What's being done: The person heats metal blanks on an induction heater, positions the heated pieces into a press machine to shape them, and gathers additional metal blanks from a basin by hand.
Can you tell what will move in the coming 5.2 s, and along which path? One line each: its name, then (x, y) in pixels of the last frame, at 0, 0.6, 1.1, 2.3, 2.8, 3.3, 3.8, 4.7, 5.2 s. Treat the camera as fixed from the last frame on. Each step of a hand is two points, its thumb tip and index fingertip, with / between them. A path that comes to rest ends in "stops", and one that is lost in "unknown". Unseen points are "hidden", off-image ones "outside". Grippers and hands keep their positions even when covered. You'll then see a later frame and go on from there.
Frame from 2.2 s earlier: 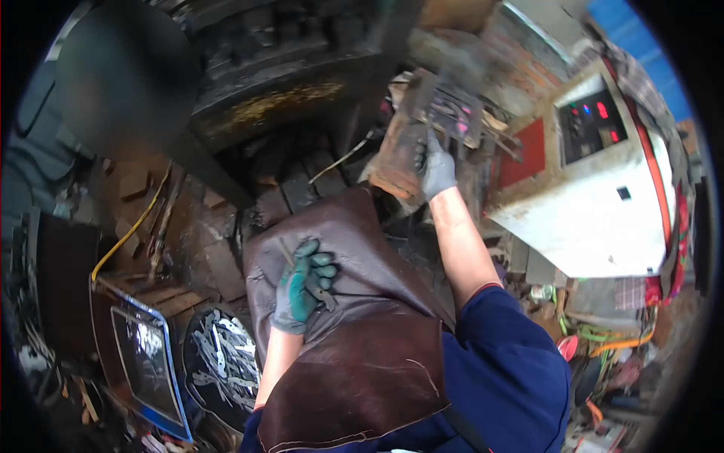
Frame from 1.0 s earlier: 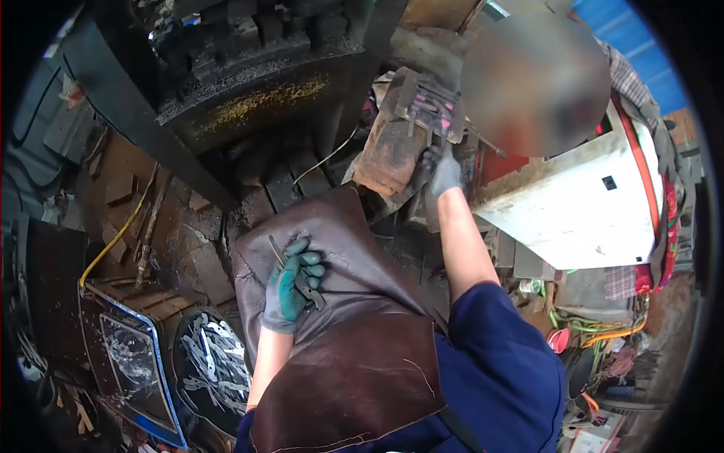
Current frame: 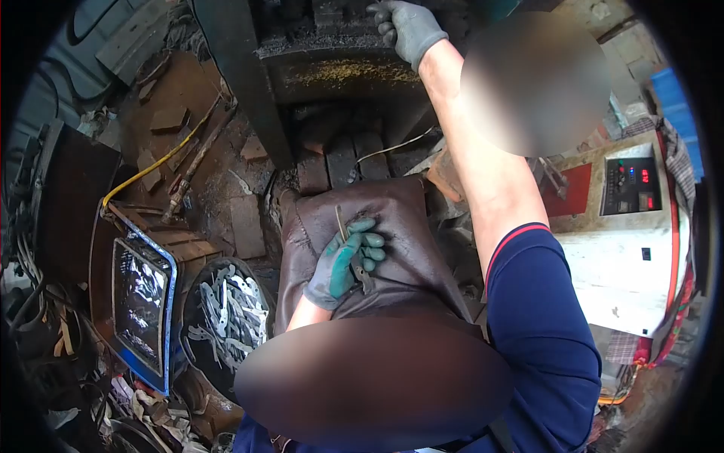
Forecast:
flat metal blank: (352, 251) (399, 256) (541, 167) stops
left hand: (357, 236)/(373, 224) (380, 258)/(403, 257) (356, 235)/(380, 225) (362, 244)/(381, 232) (368, 235)/(387, 226) (381, 249)/(394, 248) (338, 273)/(351, 262) (241, 378)/(233, 376) (294, 360)/(281, 357)
right hand: (384, 3)/(379, 11) (404, 216)/(400, 225) (513, 201)/(509, 187) (273, 143)/(262, 116) (484, 167)/(477, 165) (383, 199)/(372, 194) (332, 213)/(323, 210) (254, 278)/(243, 261) (285, 353)/(280, 346)

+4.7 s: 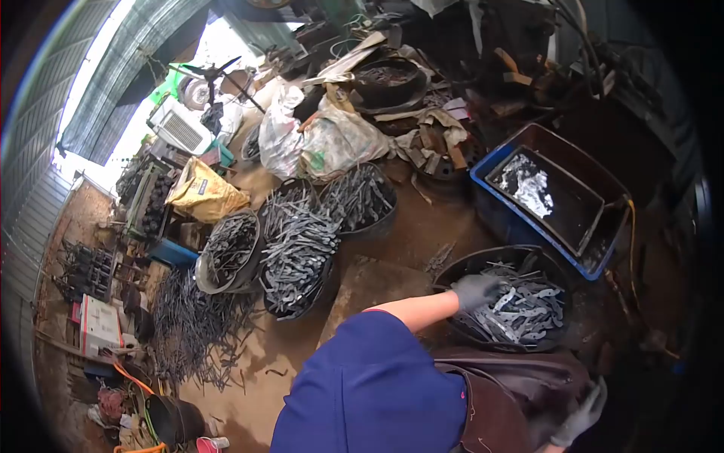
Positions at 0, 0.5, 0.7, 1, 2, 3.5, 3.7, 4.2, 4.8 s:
thin metal strip: hidden (530, 375) (537, 382) (544, 406) hidden hidden hidden hidden hidden
left hand: (495, 296)/(498, 288) (522, 384)/(528, 372) (521, 386)/(529, 377) (531, 395)/(537, 384) (533, 411)/(531, 406) (541, 416)/(541, 416) (554, 441)/(552, 443) outside outside
right hand: (594, 388)/(598, 376) (534, 382)/(536, 376) (544, 393)/(545, 390) (543, 417)/(543, 410) (570, 448)/(577, 438) (590, 450)/(593, 442) outside unknown

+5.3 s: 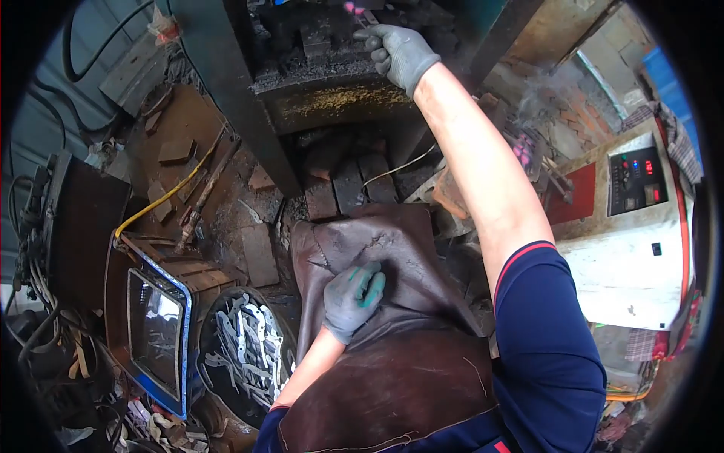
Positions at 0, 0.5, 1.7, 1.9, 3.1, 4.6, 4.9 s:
flat metal blank: (360, 14) hidden (376, 17) (381, 21) hidden hidden hidden
flat metal blank: (517, 153) (516, 159) (439, 58) (419, 40) hidden (335, 63) (277, 112)
flat metal blank: (525, 161) (525, 161) (525, 161) (525, 161) hidden (377, 25) (361, 16)
left hand: (380, 277)/(377, 269) (382, 279)/(381, 271) (376, 22)/(390, 35) (373, 59)/(390, 68) (164, 284)/(170, 274) (346, 127)/(370, 139) (298, 184)/(321, 189)
right hand: (369, 27)/(359, 35) (502, 179)/(493, 182) (467, 103)/(445, 101) (446, 77)/(428, 77) (485, 201)/(474, 201) (396, 45)/(385, 51) (367, 31)/(363, 35)

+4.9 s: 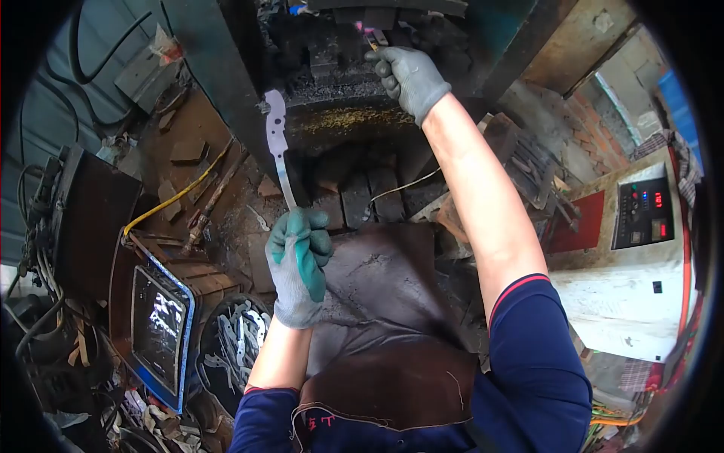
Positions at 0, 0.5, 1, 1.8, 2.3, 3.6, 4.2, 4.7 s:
flat metal blank: (277, 142) (191, 233) hidden hidden hidden hidden hidden hidden
flat metal blank: (369, 36) (371, 45) (373, 53) (370, 27) (136, 326) hidden hidden hidden
flat metal blank: hidden hidden hidden hidden hidden (253, 333) (263, 305) (272, 283)
flat metal blank: hidden hidden hidden hidden hidden (224, 325) (245, 289) hidden
left hand: (296, 214)/(318, 219) (219, 284)/(239, 280) (235, 292)/(245, 279) (205, 392)/(206, 384) (240, 360)/(232, 355) (248, 336)/(248, 331) (260, 304)/(252, 299) (244, 315)/(232, 303)
right hand: (374, 52)/(370, 57) (459, 143)/(428, 150) (451, 214)/(440, 215) (385, 40)/(378, 43) (207, 276)/(205, 259) (275, 316)/(269, 315) (314, 268)/(307, 265) (314, 283)/(316, 288)

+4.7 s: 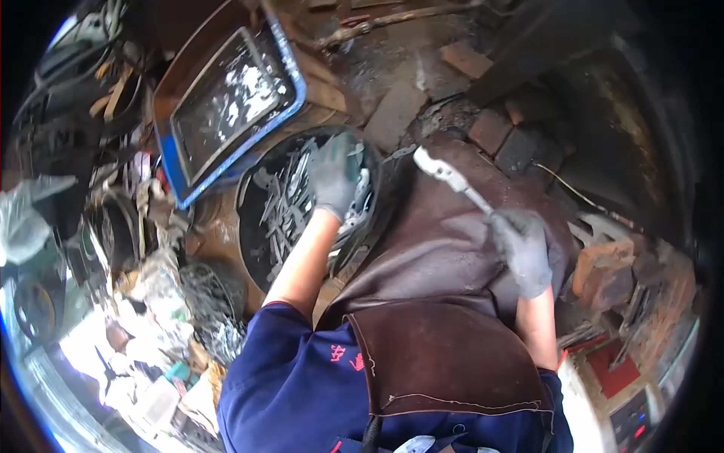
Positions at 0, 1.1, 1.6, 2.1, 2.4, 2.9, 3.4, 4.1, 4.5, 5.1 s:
flat metal blank: (452, 179) (621, 332) (623, 331) (625, 330) (625, 330) (625, 330) hidden hidden hidden hidden
flat metal blank: hidden (432, 149) (542, 269) (584, 338) (621, 321) (628, 315) hidden hidden hidden hidden
left hand: (351, 162)/(350, 139) (417, 154)/(422, 131) (558, 277)/(563, 265) (567, 278)/(570, 264) (545, 278)/(549, 263) (539, 278)/(546, 262) (512, 304)/(524, 288) (262, 254)/(254, 244) (319, 264)/(308, 229) (322, 253)/(320, 232)
right hand: (494, 224)/(486, 227) (602, 328)/(601, 325) (585, 332)/(578, 315) (582, 347)/(581, 332) (603, 323)/(605, 315) (616, 319)/(616, 310) (616, 285)/(613, 274) (335, 219)/(340, 211) (326, 204)/(336, 198) (342, 191)/(346, 183)

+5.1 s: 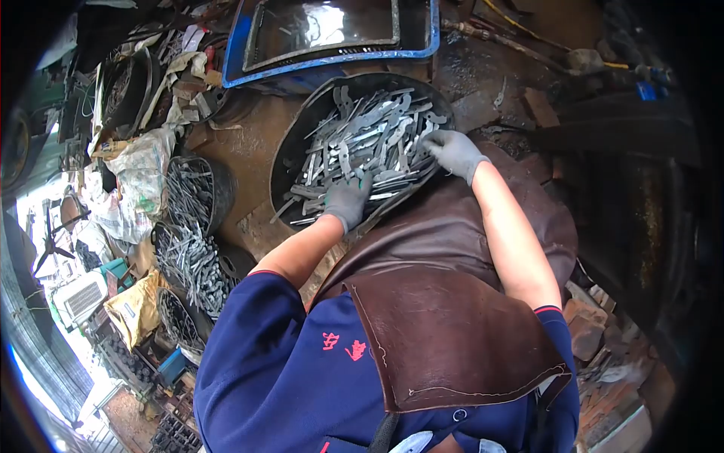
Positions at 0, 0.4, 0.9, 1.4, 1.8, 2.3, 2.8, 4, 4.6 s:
bunch of metal blanks: (368, 187) (361, 184) (319, 156) (482, 172) (526, 249) (515, 235) (464, 208) (538, 292) (530, 294)
left hand: (359, 195)/(368, 173) (360, 202)/(361, 166) (333, 185)/(341, 143) (487, 194)/(512, 145) (533, 255)/(552, 222) (517, 227)/(523, 231) (484, 241)/(499, 217) (532, 308)/(543, 300) (534, 310)/(541, 301)
right hand: (425, 144)/(425, 141) (449, 140)/(447, 138) (434, 145)/(428, 150) (533, 158)/(510, 154) (616, 261)/(608, 237) (503, 279)/(513, 256) (497, 227)/(500, 182) (609, 255)/(581, 231) (581, 264)/(576, 232)

